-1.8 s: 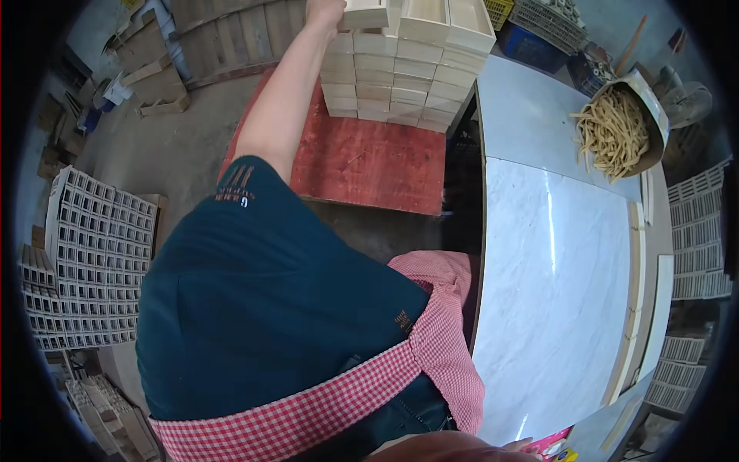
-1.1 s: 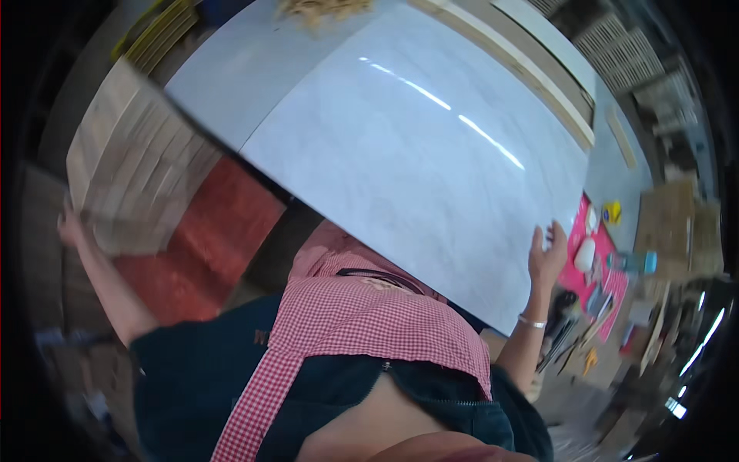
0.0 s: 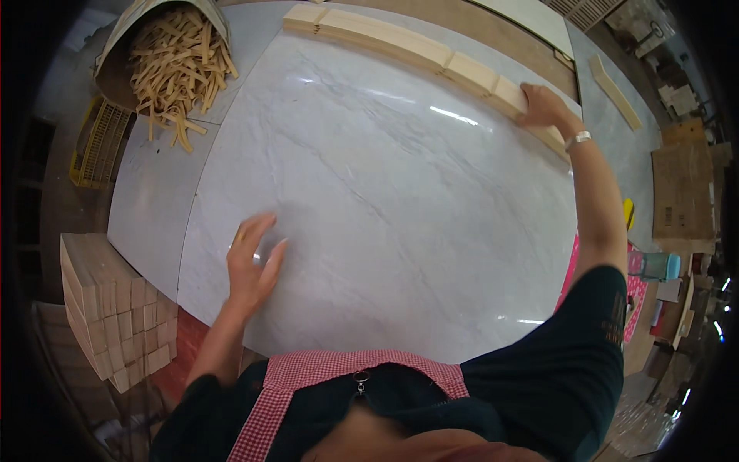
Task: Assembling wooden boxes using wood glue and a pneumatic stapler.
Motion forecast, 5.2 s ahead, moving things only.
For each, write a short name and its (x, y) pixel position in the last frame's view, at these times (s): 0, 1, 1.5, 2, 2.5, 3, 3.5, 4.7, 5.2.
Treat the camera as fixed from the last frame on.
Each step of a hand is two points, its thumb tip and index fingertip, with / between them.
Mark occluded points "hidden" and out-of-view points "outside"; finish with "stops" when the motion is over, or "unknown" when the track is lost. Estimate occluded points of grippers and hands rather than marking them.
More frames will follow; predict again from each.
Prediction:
bunch of grooved wooden slats: (433, 58) (404, 229) (411, 243) (413, 258) (408, 276) (408, 283) (409, 270) (408, 268) (402, 277)
left hand: (280, 246)/(275, 216) (283, 219)/(287, 185) (288, 256)/(287, 219) (282, 279)/(277, 244) (279, 302)/(273, 276) (272, 318)/(270, 298) (226, 262)/(203, 238) (219, 208)/(203, 196) (232, 187)/(218, 175)
right hand: (523, 120)/(524, 100) (497, 269)/(500, 244) (489, 297)/(496, 277) (470, 327)/(486, 305) (453, 355)/(473, 342) (458, 370)/(473, 360) (529, 346)/(538, 341) (549, 315)/(552, 311) (553, 294)/(554, 292)

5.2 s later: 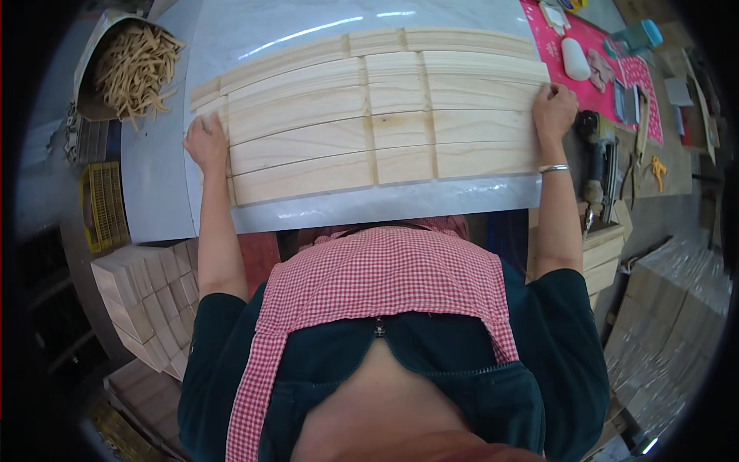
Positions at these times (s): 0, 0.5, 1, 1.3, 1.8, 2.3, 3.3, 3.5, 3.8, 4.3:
bunch of grooved wooden slats: (383, 112) (382, 110) (385, 113) (386, 112) (389, 110) (388, 109) (386, 102) (387, 95) stops
left hand: (214, 116)/(201, 117) (213, 96)/(200, 96) (218, 94)/(204, 93) (218, 93)/(201, 96) (220, 92)/(203, 96) (222, 89)/(208, 96) unknown
right hand: (546, 87)/(549, 89) (533, 60)/(538, 60) (534, 58)/(540, 57) (535, 59)/(541, 59) (538, 59)/(546, 62) (536, 57)/(548, 63) (411, 33)/(423, 25) (416, 28)/(427, 21) (502, 71)/(511, 63) (552, 129)/(555, 126)

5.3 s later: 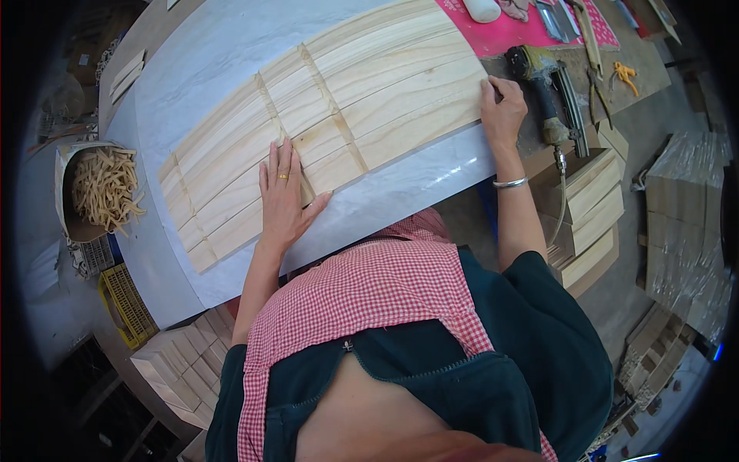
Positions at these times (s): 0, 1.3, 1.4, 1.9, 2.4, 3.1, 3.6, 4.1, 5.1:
white glue bottle with red nozzle: (482, 8) (482, 8) (482, 8) (482, 8) outside (482, 5) (485, 9) (516, 45) (549, 113)
pneumatic stapler: (546, 92) (546, 92) (549, 97) (570, 79) (584, 78) stops
right hand: (486, 85)/(488, 80) (492, 84)/(498, 76) (513, 89)/(521, 78) (529, 52)/(546, 41) (481, 2)/outside outside/(501, 7) outside/(506, 8) (523, 35)/(532, 43) (558, 104)/(564, 107)

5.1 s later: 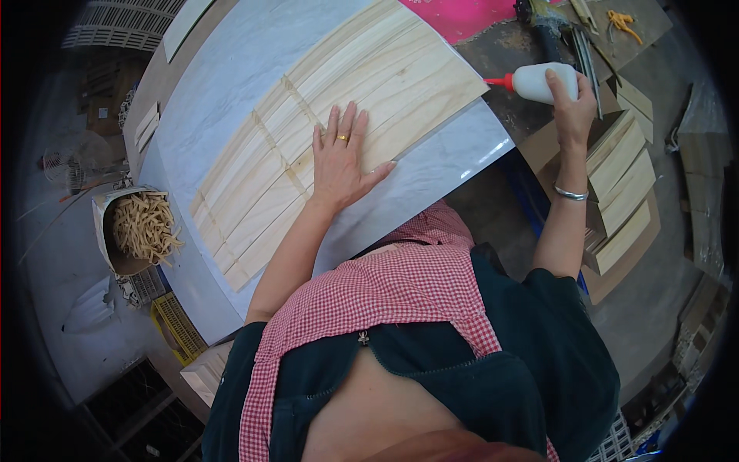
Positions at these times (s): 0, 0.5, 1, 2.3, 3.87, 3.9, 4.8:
white glue bottle with red nozzle: (542, 83) (516, 58) (485, 29) (501, 32) (366, 129) (359, 146) (343, 147)
left hand: (391, 164)/(364, 112) (389, 165)/(363, 114) (390, 166)/(364, 116) (390, 165)/(363, 114) (368, 141)/(370, 123) (357, 141)/(367, 127) (331, 132)/(348, 130)
right hand: (548, 71)/(560, 73) (522, 50)/(537, 53) (487, 19)/(508, 21) (504, 20)/(522, 23) (402, 156)/(416, 130) (404, 157)/(408, 135) (511, 82)/(483, 76)

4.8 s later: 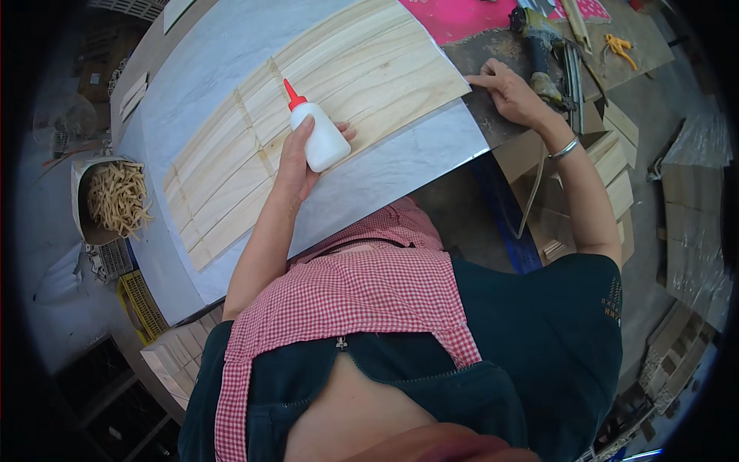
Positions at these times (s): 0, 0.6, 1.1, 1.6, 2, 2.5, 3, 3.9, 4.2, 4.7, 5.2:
white glue bottle with red nozzle: (318, 134) (328, 133) (334, 130) (339, 128) (336, 130) (338, 125) (342, 112) (309, 168) (312, 174) stops
left hand: (308, 116)/(325, 118) (321, 125)/(336, 121) (335, 122)/(342, 115) (342, 123)/(345, 112) (337, 124)/(340, 111) (336, 119)/(341, 107) (331, 109)/(335, 93) (300, 172)/(318, 144) (301, 182)/(322, 147) (306, 180)/(331, 150) (300, 185)/(325, 153)
right hand: (495, 89)/(468, 79) (488, 3)/outside outside (365, 70)/(369, 74) (356, 79)/(366, 92) (358, 78)/(361, 91) (387, 59)/(393, 48) (349, 76)/(371, 100) (351, 77)/(371, 99) (360, 79)/(376, 95) (353, 84)/(359, 90)

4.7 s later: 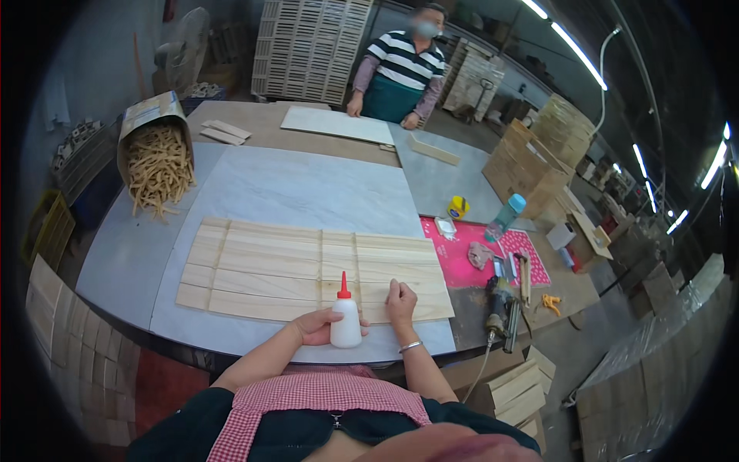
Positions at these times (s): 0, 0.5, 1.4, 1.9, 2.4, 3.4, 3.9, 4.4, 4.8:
right hand: (397, 284)/(398, 299) (391, 285)/(392, 291) stops

